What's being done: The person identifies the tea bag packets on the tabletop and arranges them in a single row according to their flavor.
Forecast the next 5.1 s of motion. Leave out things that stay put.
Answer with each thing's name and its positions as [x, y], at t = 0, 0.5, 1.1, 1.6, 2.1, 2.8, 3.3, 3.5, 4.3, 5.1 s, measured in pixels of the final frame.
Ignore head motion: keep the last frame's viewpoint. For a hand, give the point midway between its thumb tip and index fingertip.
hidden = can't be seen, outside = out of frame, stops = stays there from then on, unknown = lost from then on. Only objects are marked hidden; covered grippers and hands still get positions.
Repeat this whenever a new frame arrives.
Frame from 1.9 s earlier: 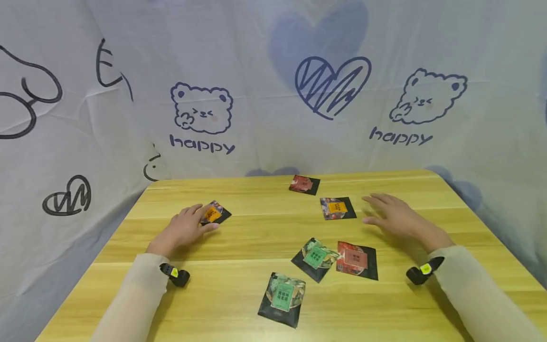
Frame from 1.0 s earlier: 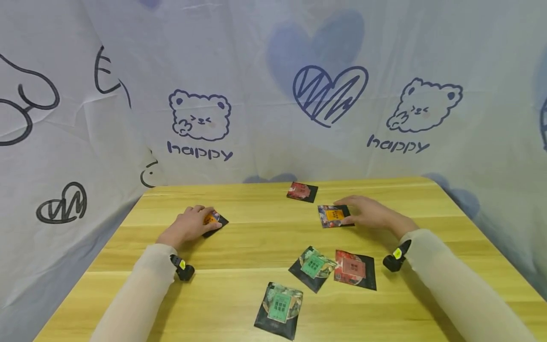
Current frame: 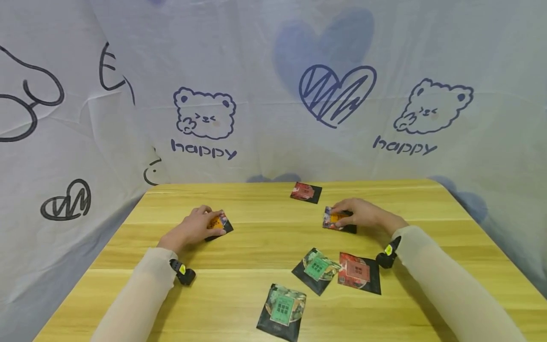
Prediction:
orange-label tea packet: [216, 225] [218, 228] [219, 231] [226, 233] [231, 235] stops
orange-label tea packet: [340, 219] [340, 223] [340, 226] [339, 226] [340, 228] [339, 230] [337, 232] [333, 232] [317, 234] [304, 235]
left hand: [225, 218] [225, 222] [228, 227] [234, 229] [240, 232] stops
right hand: [327, 216] [331, 217] [331, 223] [328, 222] [327, 225] [326, 228] [323, 229] [319, 229] [304, 230] [291, 232]

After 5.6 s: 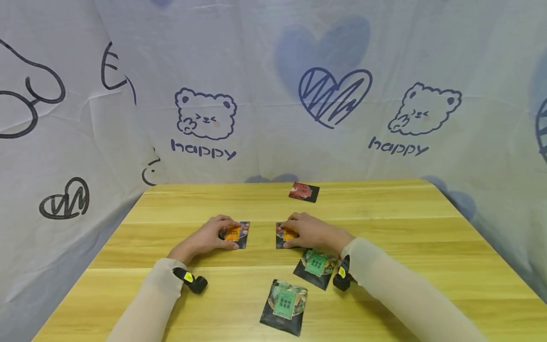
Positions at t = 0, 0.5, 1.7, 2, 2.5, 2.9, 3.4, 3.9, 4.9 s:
orange-label tea packet: [291, 235] [282, 236] [268, 236] [266, 236] stops
right hand: [279, 232] [271, 232] [257, 233] [256, 233] [253, 232] [252, 232] [256, 226] [268, 224] [294, 249]

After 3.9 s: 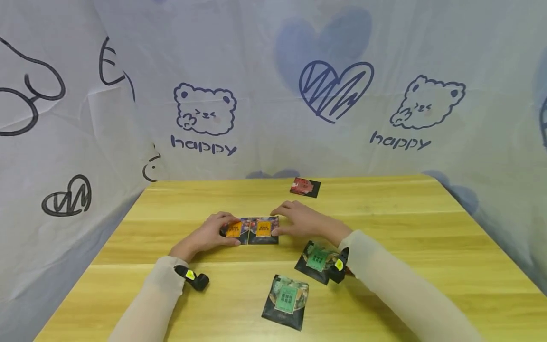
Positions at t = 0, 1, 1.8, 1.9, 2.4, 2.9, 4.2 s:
green-label tea packet: [316, 262] [316, 262] [316, 264] [316, 264] [317, 264] [316, 261] [312, 251]
right hand: [269, 221] [296, 245] [304, 258] [304, 259] [304, 263] [304, 262] [303, 250]

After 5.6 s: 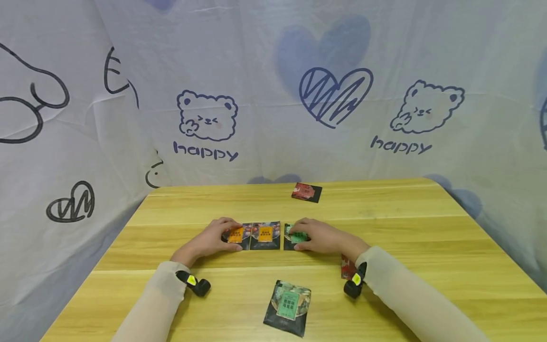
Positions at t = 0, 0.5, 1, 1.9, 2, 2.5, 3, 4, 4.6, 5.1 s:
green-label tea packet: [288, 308] [288, 308] [288, 308] [288, 308] [288, 308] [288, 308] [288, 309] [287, 308] [290, 298] [295, 289]
right hand: [288, 237] [285, 235] [284, 235] [288, 244] [288, 247] [283, 272] [282, 290] [280, 303] [283, 296] [289, 285]

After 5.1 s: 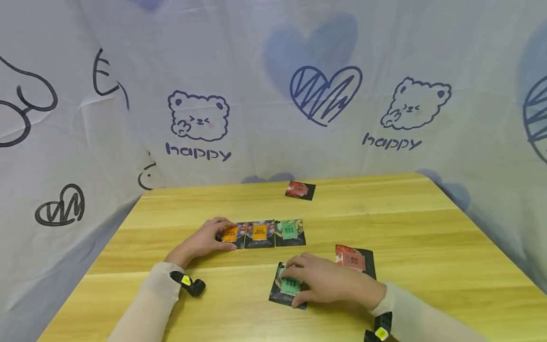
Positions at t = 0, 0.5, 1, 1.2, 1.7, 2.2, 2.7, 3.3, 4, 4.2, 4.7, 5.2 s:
green-label tea packet: [290, 286] [295, 280] [302, 275] [307, 271] [318, 266] [321, 257] [323, 253] [323, 241] [322, 234] stops
right hand: [282, 282] [285, 278] [291, 272] [295, 268] [305, 263] [310, 255] [311, 251] [314, 240] [310, 232] stops

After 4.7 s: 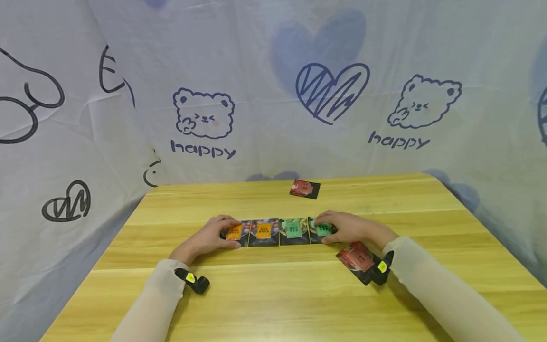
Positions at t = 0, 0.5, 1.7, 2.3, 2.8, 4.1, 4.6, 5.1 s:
red-label tea packet: [362, 262] [362, 262] [362, 262] [361, 263] [364, 264] [368, 256] [366, 253] [364, 249]
right hand: [313, 229] [315, 227] [339, 251] [346, 260] [349, 260] [353, 253] [352, 249] [350, 245]

